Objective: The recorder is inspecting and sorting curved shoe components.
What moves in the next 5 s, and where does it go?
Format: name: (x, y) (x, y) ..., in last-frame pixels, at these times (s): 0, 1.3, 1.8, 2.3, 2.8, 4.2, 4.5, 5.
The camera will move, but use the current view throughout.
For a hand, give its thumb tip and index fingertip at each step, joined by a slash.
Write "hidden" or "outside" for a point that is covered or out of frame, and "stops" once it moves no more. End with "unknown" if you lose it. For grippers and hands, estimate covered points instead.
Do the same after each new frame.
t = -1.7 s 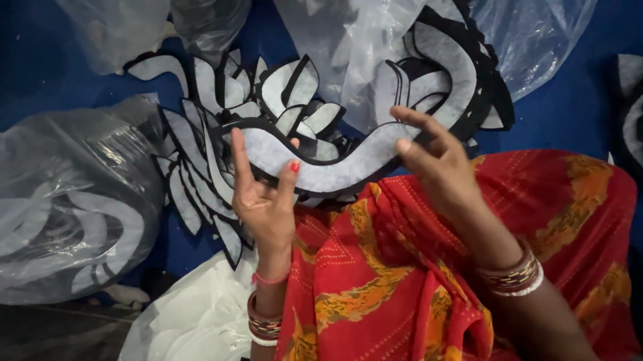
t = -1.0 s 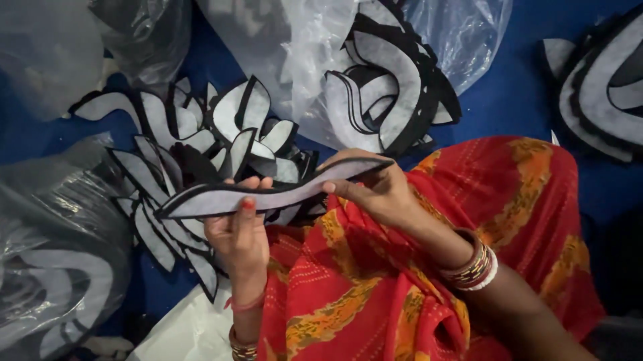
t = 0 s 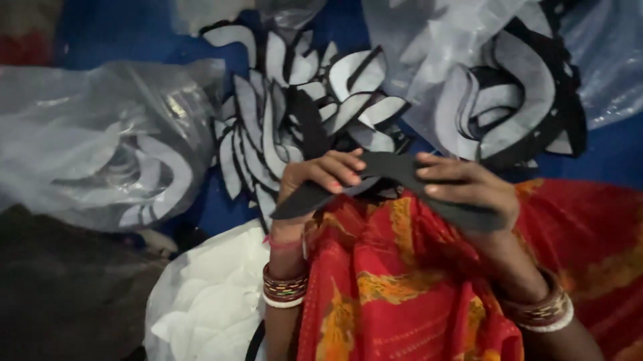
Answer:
curved grey shoe piece with black border: hidden hidden (351, 172) (379, 177) (380, 155) (382, 155) (372, 154) (374, 154)
left hand: (331, 196)/(338, 193) (316, 176)/(321, 164) (315, 179)/(320, 164) (363, 196)/(373, 141) (387, 183)/(364, 111) (391, 179)/(355, 114) (373, 175)/(343, 108) (377, 176)/(350, 112)
right hand: (429, 205)/(428, 191) (420, 202)/(417, 182) (420, 204)/(417, 186) (437, 170)/(431, 167) (429, 169)/(434, 144) (431, 167)/(446, 142) (424, 189)/(427, 152) (412, 204)/(418, 157)

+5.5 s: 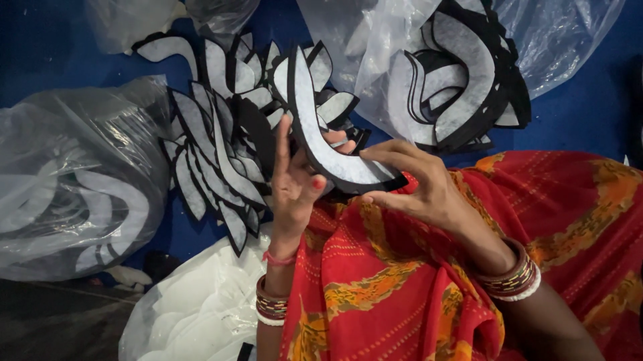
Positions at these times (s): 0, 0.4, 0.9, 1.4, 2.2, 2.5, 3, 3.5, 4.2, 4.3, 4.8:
curved grey shoe piece with black border: hidden hidden hidden hidden hidden hidden (225, 101) (302, 106) (375, 110) (348, 117) (347, 143)
curved grey shoe piece with black border: (323, 155) (306, 162) (270, 165) (288, 151) (282, 157) (276, 163) (250, 159) (333, 178) (350, 179) (338, 172) (192, 165)
left hand: (322, 178)/(285, 114) (293, 177)/(308, 138) (254, 171)/(287, 140) (258, 156)/(290, 128) (267, 143)/(286, 118) (263, 143)/(280, 121) (241, 155)/(253, 130) (349, 183)/(363, 186) (332, 176)/(341, 159) (347, 182)/(344, 158) (338, 165)/(354, 163)
right hand: (367, 199)/(365, 154) (366, 200)/(370, 148) (364, 205)/(361, 148) (367, 184)/(366, 142) (354, 192)/(356, 147) (354, 197)/(355, 150) (358, 197)/(358, 185) (420, 162)/(421, 144) (401, 138)/(411, 118) (374, 155)/(382, 131) (238, 115)/(244, 65)

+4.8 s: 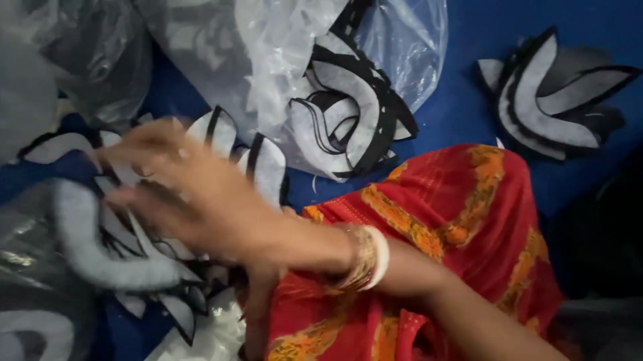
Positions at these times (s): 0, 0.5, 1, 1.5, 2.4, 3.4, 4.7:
curved grey shoe piece with black border: (262, 192) (266, 220) hidden hidden hidden (125, 260) (184, 235)
curved grey shoe piece with black border: (98, 263) (128, 229) stops
curved grey shoe piece with black border: (365, 102) (354, 89) (267, 182) (238, 208) (244, 195) hidden (143, 204)
curved grey shoe piece with scalloped black border: hidden hidden (343, 101) (343, 101) (343, 101) (268, 114) (212, 210)
left hand: (263, 213)/(279, 206) (241, 207)/(272, 205) (237, 213)/(271, 199) (191, 217)/(253, 196) (192, 208)/(247, 180) (89, 258)/(109, 238) (149, 222)/(156, 222)
right hand: (117, 208)/(108, 165) (358, 118)/(372, 83) (290, 243)/(262, 234) (271, 253)/(270, 197) (288, 219)/(289, 198) (309, 137)/(313, 129) (281, 212)/(283, 196)

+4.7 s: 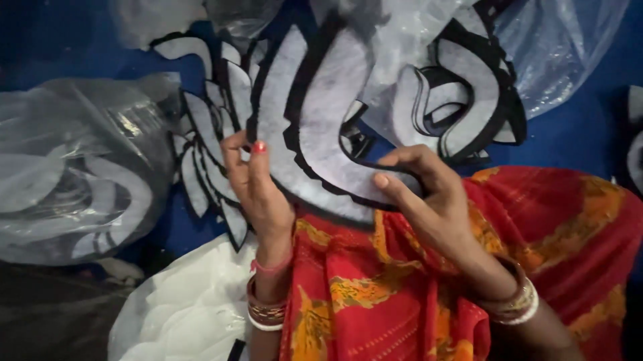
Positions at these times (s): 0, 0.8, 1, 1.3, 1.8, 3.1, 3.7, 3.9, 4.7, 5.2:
curved grey shoe piece with black border: (281, 170) hidden hidden hidden hidden hidden hidden hidden (380, 135) (339, 192)
curved grey shoe piece with scalloped black border: (323, 155) (336, 152) (337, 153) (335, 152) (330, 154) (303, 181) (327, 199) (329, 201) (330, 187) (233, 161)
left hand: (259, 147)/(261, 150) (292, 149)/(312, 106) (296, 149)/(313, 105) (299, 148)/(311, 106) (301, 150)/(313, 108) (287, 160)/(327, 164) (317, 177)/(376, 188) (327, 179)/(380, 195) (324, 162)/(365, 168) (321, 164)/(360, 167)
right hand: (382, 181)/(388, 167) (380, 175)/(380, 163) (379, 176)/(379, 164) (376, 177)/(378, 166) (371, 180)/(373, 169) (392, 177)/(395, 147) (429, 157)/(422, 150) (431, 154)/(430, 150) (422, 155)/(423, 142) (363, 124)/(372, 75)

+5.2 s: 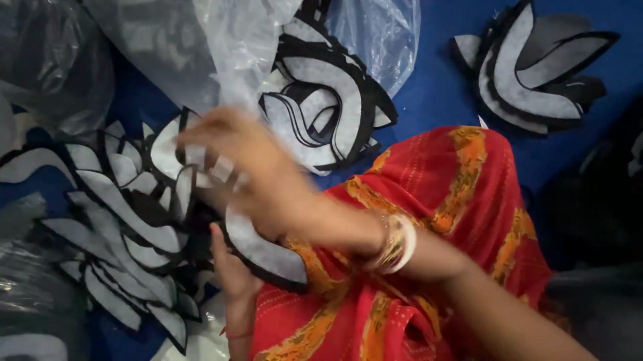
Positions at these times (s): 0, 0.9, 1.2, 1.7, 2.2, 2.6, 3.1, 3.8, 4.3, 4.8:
curved grey shoe piece with black border: (246, 239) (229, 228) hidden hidden hidden hidden hidden hidden hidden hidden
curved grey shoe piece with black border: (348, 92) (358, 74) (250, 214) (197, 227) (171, 239) (158, 243) (154, 242) (256, 233) (259, 238) (271, 237)
left hand: (215, 221)/(257, 205) (192, 227)/(239, 203) (216, 214)/(268, 202) (155, 225)/(189, 189) (138, 246)/(159, 210) (138, 245)/(156, 218) (126, 253)/(155, 226) (218, 234)/(274, 208) (217, 238)/(280, 205) (250, 246)/(276, 212)
right hand: (203, 185)/(178, 141) (380, 84)/(377, 61) (329, 197)/(297, 213) (263, 255)/(255, 212) (247, 260)/(243, 207) (255, 281)/(234, 237) (259, 263)/(241, 230) (306, 166)/(299, 157) (306, 165)/(298, 153) (310, 153)/(304, 147)

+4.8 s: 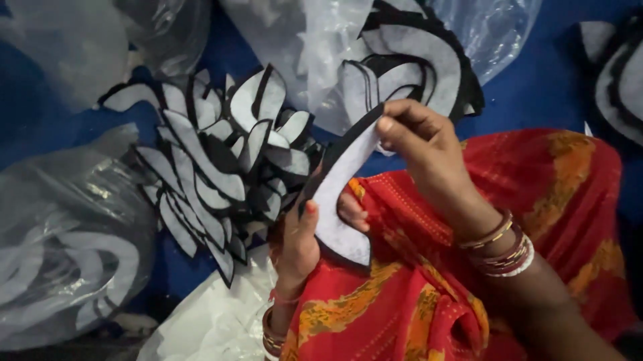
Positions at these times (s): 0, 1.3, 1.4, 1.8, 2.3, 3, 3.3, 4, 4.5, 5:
curved grey shoe piece with black border: (327, 201) (349, 195) (347, 195) (347, 194) (341, 203) (330, 198) (329, 197) (325, 197) (262, 193) (242, 200)
left hand: (307, 205)/(335, 178) (339, 200)/(360, 178) (338, 199)/(359, 177) (334, 196)/(361, 175) (327, 195)/(357, 182) (315, 193)/(345, 179) (308, 189)/(347, 182) (313, 186)/(346, 180) (245, 184)/(277, 191) (221, 187)/(235, 152)
right hand: (384, 125)/(379, 118) (388, 110)/(378, 109) (387, 110)/(378, 110) (390, 107)/(382, 105) (389, 111)/(381, 108) (387, 112)/(382, 107) (380, 115)/(374, 111) (374, 116)/(370, 112) (335, 184)/(329, 175) (297, 264)/(299, 240)

